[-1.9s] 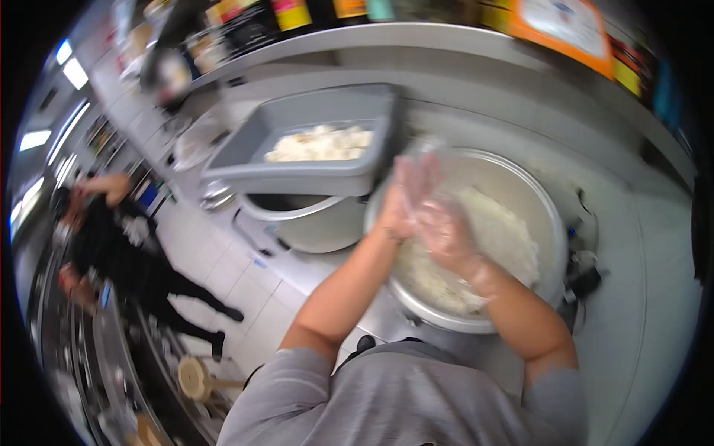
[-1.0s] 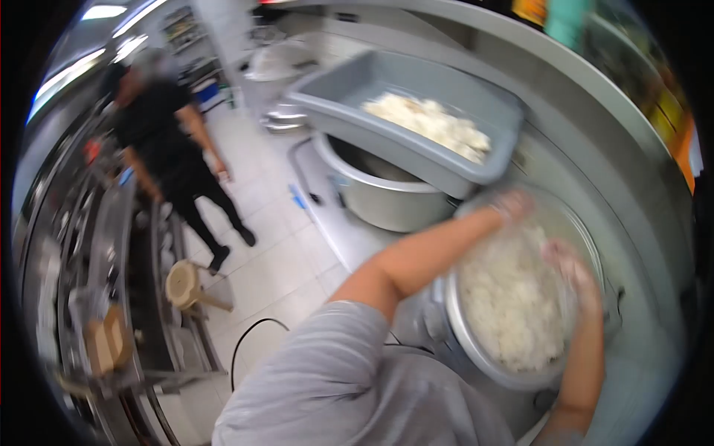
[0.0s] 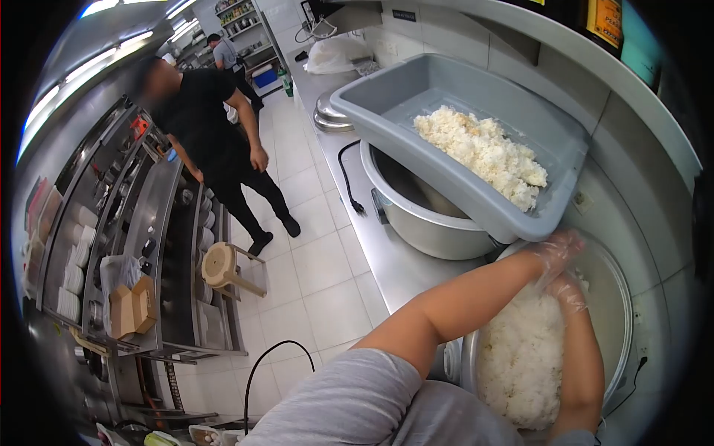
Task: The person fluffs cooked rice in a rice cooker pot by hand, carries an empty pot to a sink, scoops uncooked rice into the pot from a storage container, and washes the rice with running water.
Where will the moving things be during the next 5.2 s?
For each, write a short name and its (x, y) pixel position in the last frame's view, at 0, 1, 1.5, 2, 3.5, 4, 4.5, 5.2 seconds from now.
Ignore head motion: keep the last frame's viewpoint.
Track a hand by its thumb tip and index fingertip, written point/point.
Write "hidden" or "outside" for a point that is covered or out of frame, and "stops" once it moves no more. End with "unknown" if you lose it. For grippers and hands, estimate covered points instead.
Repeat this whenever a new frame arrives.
cooked white rice: (522, 351) (530, 339) (533, 349) (544, 358) (543, 343) (543, 342) (538, 349) (528, 351)
left hand: (580, 245)/(573, 241) (579, 251)/(566, 251) (582, 271)/(572, 264) (570, 291)/(550, 292) (572, 302)/(570, 274) (581, 296)/(583, 273) (588, 295)/(589, 272) (586, 292)/(589, 276)
right hand: (540, 274)/(545, 259) (527, 370)/(529, 350) (570, 361)/(579, 348) (582, 368)/(605, 350) (591, 309)/(593, 323) (571, 365)/(571, 374) (572, 361)/(579, 382) (536, 335)/(559, 320)

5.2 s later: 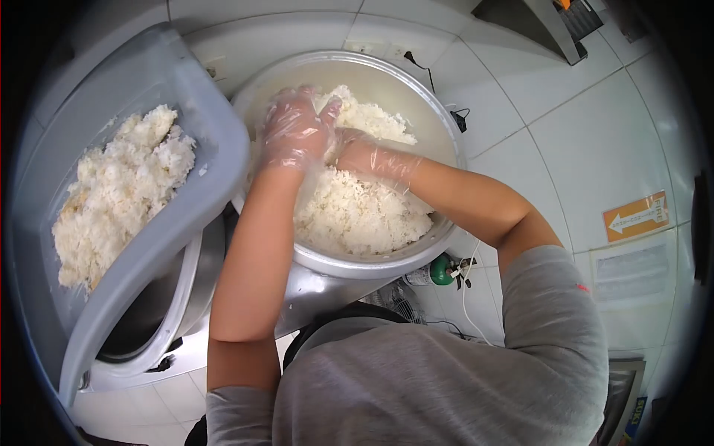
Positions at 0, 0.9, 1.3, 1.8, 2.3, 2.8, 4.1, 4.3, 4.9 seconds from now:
cooked white rice: (359, 187) (321, 172) (323, 178) (344, 169) (344, 163) (328, 173) (357, 169) (352, 168) (348, 192)
left hand: (331, 104)/(310, 94) (395, 186)/(384, 173) (386, 172)/(379, 167) (366, 194)/(361, 182) (378, 214)/(375, 202) (372, 186)/(374, 178) (320, 107)/(324, 90) (319, 107)/(324, 86) (288, 118)/(292, 107)
right hand: (334, 170)/(326, 141) (357, 129)/(340, 102) (363, 109)/(353, 88) (354, 96)/(346, 87) (366, 88)/(358, 80) (363, 92)/(360, 90) (362, 172)/(362, 169) (360, 177)/(357, 172) (355, 195)/(335, 187)

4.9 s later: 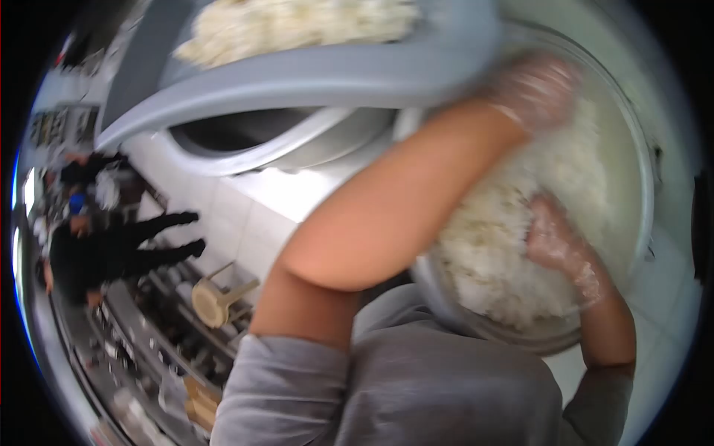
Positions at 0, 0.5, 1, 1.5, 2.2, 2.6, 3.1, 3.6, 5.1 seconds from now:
cooked white rice: (524, 217) (537, 218) (529, 215) (526, 221) (538, 212) (547, 236) (539, 218) (527, 229) (550, 233)
left hand: (544, 92)/(555, 86) (562, 64)/(563, 47) (586, 84)/(572, 78) (564, 77)/(556, 64) (541, 71)/(537, 60) (532, 75)/(536, 63) (497, 203)/(487, 194) (516, 206)/(502, 197) (553, 105)/(524, 58)
right hand: (526, 227)/(520, 198) (449, 187)/(452, 164) (556, 238)/(552, 229) (460, 118)/(458, 104) (489, 241)/(488, 224) (581, 234)/(574, 214) (625, 212)/(638, 165) (649, 219)/(665, 179) (490, 267)/(462, 247)

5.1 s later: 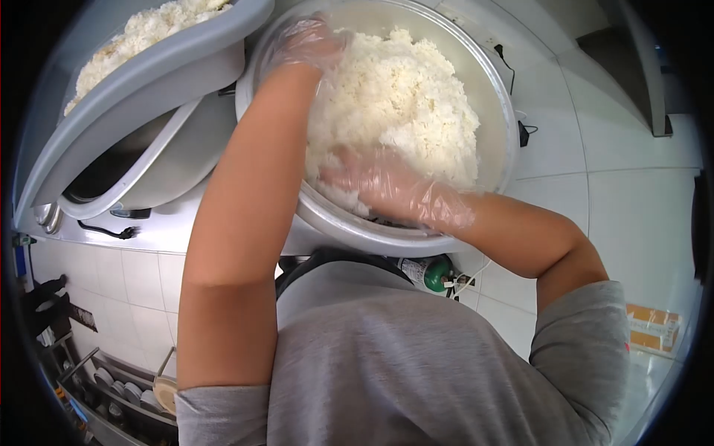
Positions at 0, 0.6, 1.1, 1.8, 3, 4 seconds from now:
cooked white rice: (390, 123) (390, 129) (386, 112) (385, 111) (376, 105) (383, 114)
left hand: (350, 36)/(321, 19) (338, 47)/(317, 37) (320, 43)/(314, 38) (336, 29)/(326, 22) (319, 22)/(314, 15) (316, 25)/(312, 18)
right hand: (357, 179)/(322, 172) (360, 118)/(351, 106) (376, 64)/(371, 47) (333, 85)/(347, 88) (333, 184)/(339, 174) (344, 118)/(367, 114)

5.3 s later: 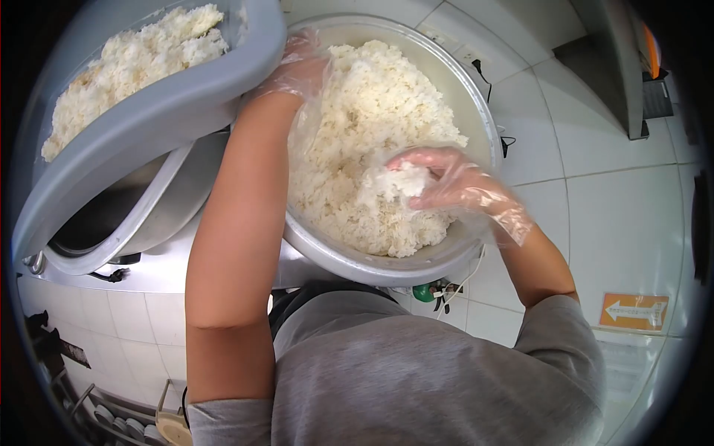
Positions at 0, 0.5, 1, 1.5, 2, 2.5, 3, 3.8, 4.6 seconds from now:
cooked white rice: (374, 147) (377, 150) (375, 147) (367, 147) (377, 153) (384, 148) (385, 137) (377, 152) (381, 148)
right hand: (412, 209)/(393, 175) (425, 230)/(412, 196) (425, 223)/(413, 213) (429, 185)/(422, 180) (348, 158)/(355, 153) (327, 184)/(323, 171) (339, 202)/(339, 161) outside (338, 176)/(339, 173)

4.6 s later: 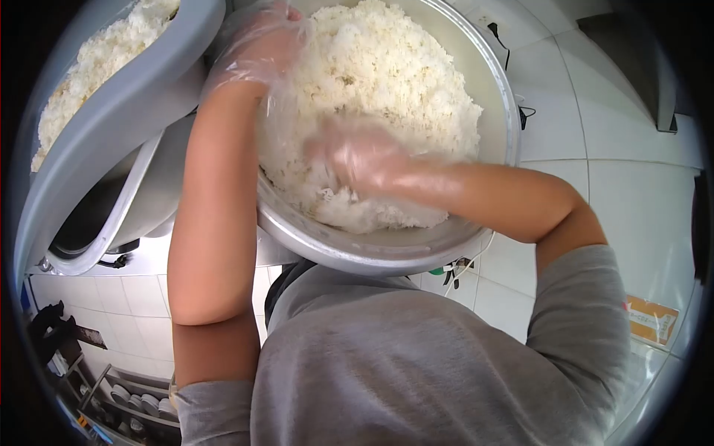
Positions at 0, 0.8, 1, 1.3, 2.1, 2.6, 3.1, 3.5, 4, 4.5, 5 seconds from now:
cooked white rice: (374, 117) (403, 116) (397, 119) (386, 126) (397, 117) (409, 124) (379, 115) (371, 112) (395, 115) (432, 124) (376, 116)
left hand: (304, 20)/(284, 22) (441, 216)/(465, 208) (461, 179)/(465, 178) (399, 100)/(415, 86) (427, 199)/(444, 192) (366, 205)/(356, 199) (473, 144)/(470, 125) (479, 152)/(472, 126) (419, 191)/(409, 184) (461, 198)/(495, 161) (450, 169)/(454, 162)
right hand: (318, 152)/(324, 146) (432, 17)/outside (404, 5)/outside (440, 3)/outside (419, 9)/outside (439, 14)/(437, 8) (483, 11)/outside (456, 17)/(454, 14) (465, 13)/(458, 11) (467, 11)/(460, 11) (462, 27)/(457, 23)

